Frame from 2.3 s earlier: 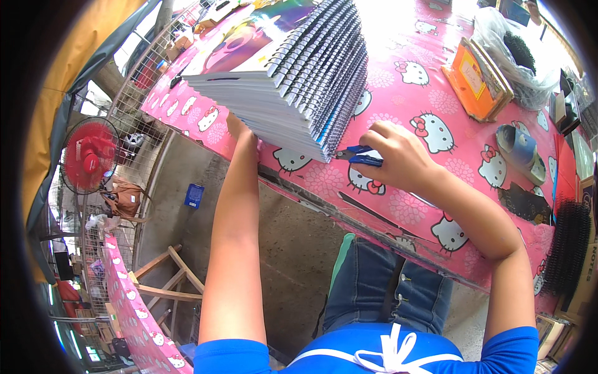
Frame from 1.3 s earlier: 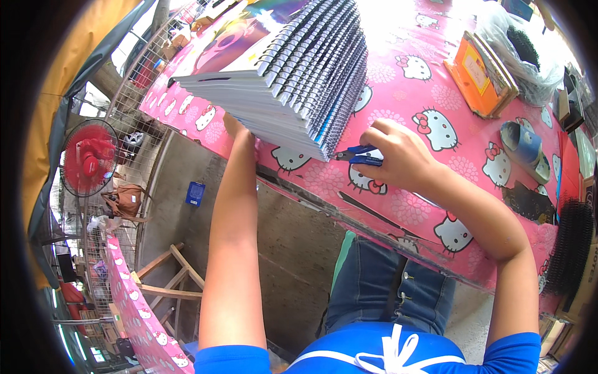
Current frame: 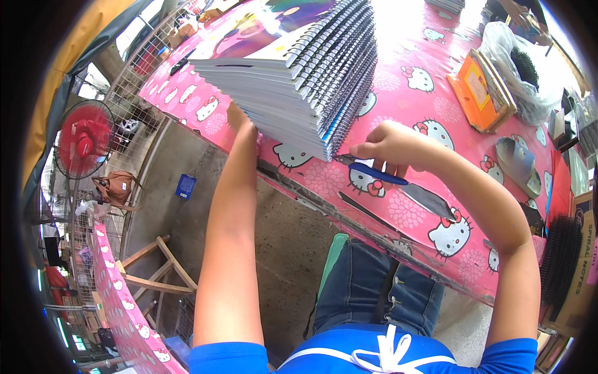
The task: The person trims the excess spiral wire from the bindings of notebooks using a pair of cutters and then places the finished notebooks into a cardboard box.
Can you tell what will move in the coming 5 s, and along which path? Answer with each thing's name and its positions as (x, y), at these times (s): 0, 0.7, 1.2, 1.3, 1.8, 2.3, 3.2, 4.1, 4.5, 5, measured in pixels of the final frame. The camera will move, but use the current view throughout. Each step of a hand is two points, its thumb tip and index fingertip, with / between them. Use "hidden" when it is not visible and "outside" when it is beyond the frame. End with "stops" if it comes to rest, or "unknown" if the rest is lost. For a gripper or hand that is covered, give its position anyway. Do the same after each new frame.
blue-handled wire cutters: (364, 168) (362, 157) (364, 156) (362, 156) (369, 170) (497, 205) (505, 205) (505, 205) (498, 207) (498, 185)
stack of colorful spiral notebooks: (294, 68) (294, 68) (294, 68) (294, 68) (294, 68) (298, 61) (351, 71) (317, 60) (323, 63) (330, 60)
left hand: (249, 95)/(248, 98) (246, 94)/(250, 98) (248, 94)/(249, 98) (245, 94)/(249, 98) (238, 96)/(248, 98) (227, 110)/(264, 105) (321, 166)/(323, 148) (262, 70)/(277, 73) (260, 95)/(284, 93) (328, 110)/(269, 73)
right hand: (355, 154)/(370, 157) (361, 163)/(372, 154) (368, 169)/(371, 145) (365, 170)/(366, 146) (356, 162)/(373, 161) (487, 218)/(501, 199) (409, 133)/(388, 134) (438, 140)/(443, 106) (484, 237)/(501, 214) (493, 201)/(500, 178)

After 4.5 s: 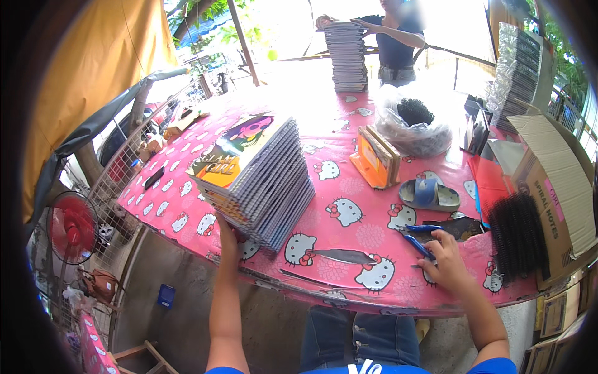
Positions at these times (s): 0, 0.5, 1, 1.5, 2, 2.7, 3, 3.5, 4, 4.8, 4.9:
blue-handled wire cutters: (417, 236) (396, 221) (278, 192) (282, 190) (284, 192) (291, 202) (284, 200) (290, 205) (292, 211) (294, 223) (300, 223)
bunch of black spiral wire offcuts: hidden hidden hidden hidden hidden (225, 219) (238, 226) hidden hidden (236, 238) (243, 241)
left hand: (214, 212)/(232, 208) (244, 217)/(212, 200) (254, 205)/(241, 194) (256, 206)/(245, 199) (257, 211)/(245, 203) (210, 213)/(215, 209) (254, 207)/(245, 201) (234, 207)/(236, 205) (239, 213)/(235, 208) (245, 222)/(240, 219) (240, 222)/(237, 221)
right hand: (419, 264)/(426, 239) (401, 234)/(400, 215) (283, 204)/(282, 174) (279, 206)/(310, 185) (280, 209)/(307, 182) (282, 215)/(313, 196) (279, 216)/(308, 195) (285, 218)/(316, 205) (287, 223)/(314, 208) (291, 235)/(319, 220) (295, 235)/(320, 216)

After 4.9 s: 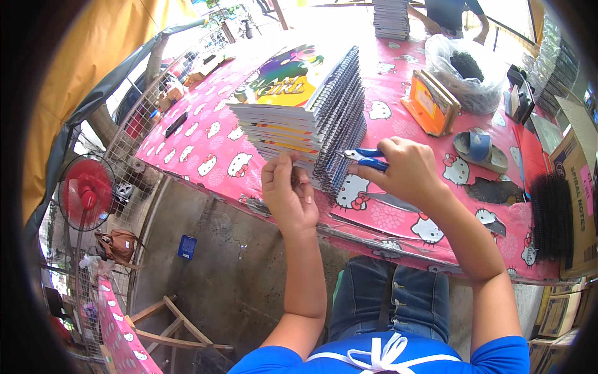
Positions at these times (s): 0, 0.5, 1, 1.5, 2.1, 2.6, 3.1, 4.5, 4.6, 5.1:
blue-handled wire cutters: (364, 158) (364, 163) (360, 167) (356, 168) (349, 174) (350, 176) (351, 180) (356, 180) (358, 181) (358, 184)
bunch of black spiral wire offcuts: (295, 177) (295, 182) (288, 182) (298, 183) (301, 185) (300, 187) (299, 188) (312, 197) stops
left hand: (294, 154)/(288, 153) (291, 162)/(286, 158) (298, 166)/(291, 163) (306, 171)/(299, 169) (317, 176)/(306, 170) (316, 178)/(301, 173) (313, 180)/(300, 175) (331, 190)/(315, 183) stops
right hand: (356, 173)/(383, 154) (353, 175)/(382, 160) (349, 176)/(378, 160) (348, 179)/(376, 164) (346, 186)/(371, 174) (347, 190)/(369, 175) (349, 192)/(371, 179) (355, 194)/(370, 166) (355, 194)/(371, 171) (356, 193)/(376, 176)

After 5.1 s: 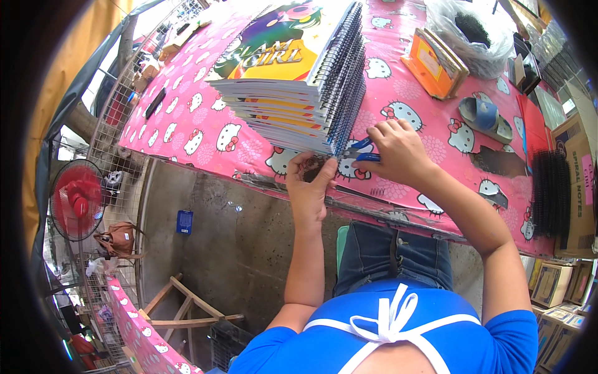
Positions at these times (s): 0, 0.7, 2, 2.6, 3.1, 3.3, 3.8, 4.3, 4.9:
blue-handled wire cutters: (361, 151) (365, 152) (361, 158) (361, 158) (368, 208) (386, 193) hidden (584, 113) (559, 85)
bunch of black spiral wire offcuts: (312, 168) (316, 171) (324, 170) (326, 170) (319, 175) (320, 181) (427, 130) (477, 28) hidden
left hand: (328, 160)/(312, 154) (335, 166)/(317, 157) (340, 172)/(321, 160) (339, 170)/(323, 162) (333, 174)/(319, 165) (336, 181)/(323, 172) (448, 135)/(436, 122) (486, 25)/(481, 25) (511, 62)/(504, 51)
right hand: (359, 161)/(380, 142) (363, 165)/(379, 138) (362, 167)/(382, 146) (362, 171)/(380, 150) (375, 207)/(371, 189) (398, 186)/(392, 171) unknown

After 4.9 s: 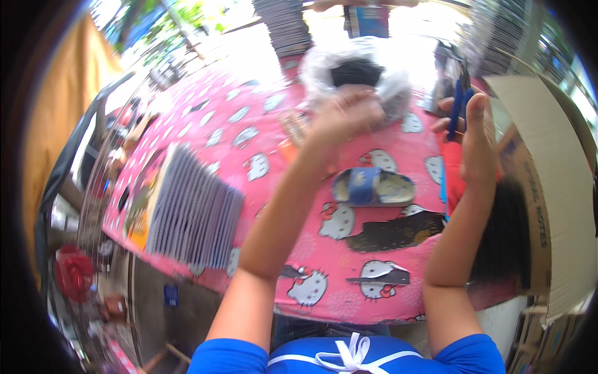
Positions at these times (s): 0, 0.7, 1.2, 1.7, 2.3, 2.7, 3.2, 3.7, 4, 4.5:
blue-handled wire cutters: (460, 98) (195, 239) (196, 253) (205, 252) (206, 254) (201, 248) (196, 249) (207, 252) stops
left hand: (374, 109)/(371, 93) (184, 205)/(193, 190) (184, 216)/(186, 205) (188, 220)/(184, 210) (191, 219)/(194, 214) (188, 216)/(183, 212) (191, 227)/(189, 216) (189, 220)/(192, 210) (188, 218)/(187, 211) (207, 199)/(205, 178)
right hand: (476, 93)/(453, 94) (199, 254)/(192, 226) (188, 245)/(200, 248) (199, 249)/(206, 243) (200, 251)/(210, 249) (209, 258)/(199, 237) (205, 256)/(191, 240) (205, 258)/(212, 242) (209, 261)/(205, 240) (215, 266)/(205, 243)

